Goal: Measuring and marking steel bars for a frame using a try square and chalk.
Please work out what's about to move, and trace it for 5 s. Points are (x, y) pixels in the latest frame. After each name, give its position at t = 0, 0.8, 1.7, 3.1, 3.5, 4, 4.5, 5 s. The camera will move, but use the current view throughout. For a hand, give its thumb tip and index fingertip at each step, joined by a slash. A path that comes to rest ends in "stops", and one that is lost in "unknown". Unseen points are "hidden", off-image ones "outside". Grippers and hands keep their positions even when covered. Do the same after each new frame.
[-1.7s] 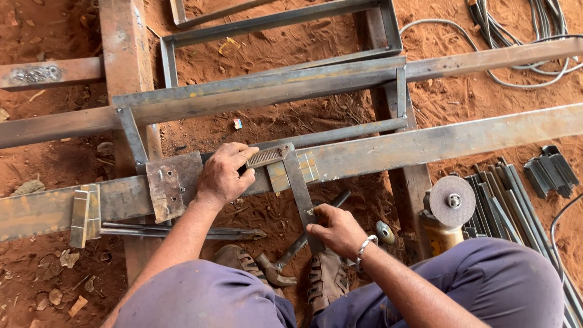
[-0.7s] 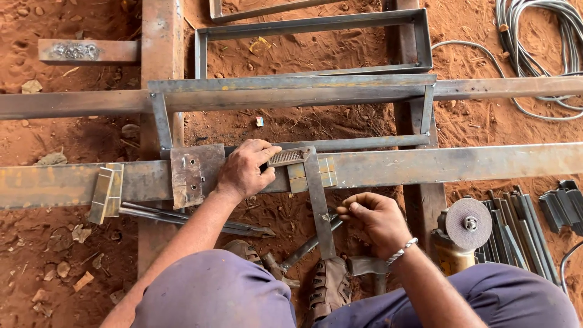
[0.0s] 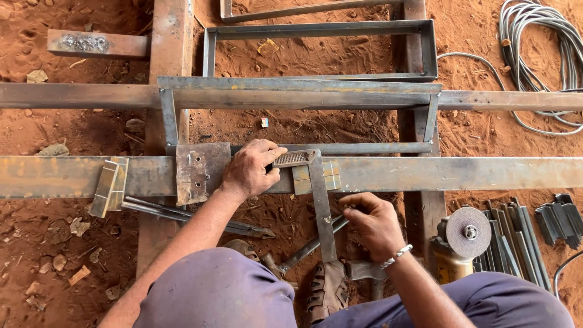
metal try square: (318, 184) (314, 166) (308, 159) (313, 159) (314, 165) (315, 168) (312, 158) (312, 159)
right hand: (345, 212)/(340, 203) (314, 179)/(313, 174) (315, 166)/(310, 157) (319, 168)/(315, 164) (323, 177)/(316, 173) (322, 186)/(319, 182) (320, 169)/(317, 165) (322, 170)/(318, 165)

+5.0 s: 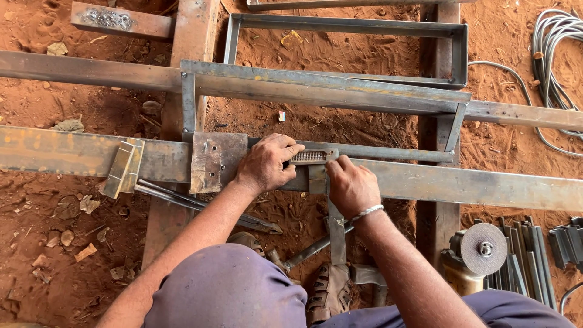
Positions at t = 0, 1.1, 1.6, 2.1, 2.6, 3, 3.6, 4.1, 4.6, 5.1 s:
metal try square: (330, 159) (332, 169) (336, 184) (345, 181) (394, 183) (396, 177) stops
small white chalk piece: hidden hidden (337, 214) (349, 204) (389, 205) (391, 203) hidden hidden hidden (338, 152)
left hand: (289, 165)/(300, 148) (290, 167)/(301, 148) (289, 164)/(300, 148) (301, 168)/(304, 145) (312, 199)/(308, 151) (311, 192)/(306, 157) stops
right hand: (337, 171)/(333, 166) (339, 187)/(333, 183) (339, 213)/(342, 212) (351, 210)/(346, 208) (395, 208)/(391, 206) (395, 206)/(391, 206) (333, 159)/(331, 157) (326, 161)/(324, 158) (328, 158)/(326, 156) (341, 155)/(338, 152)

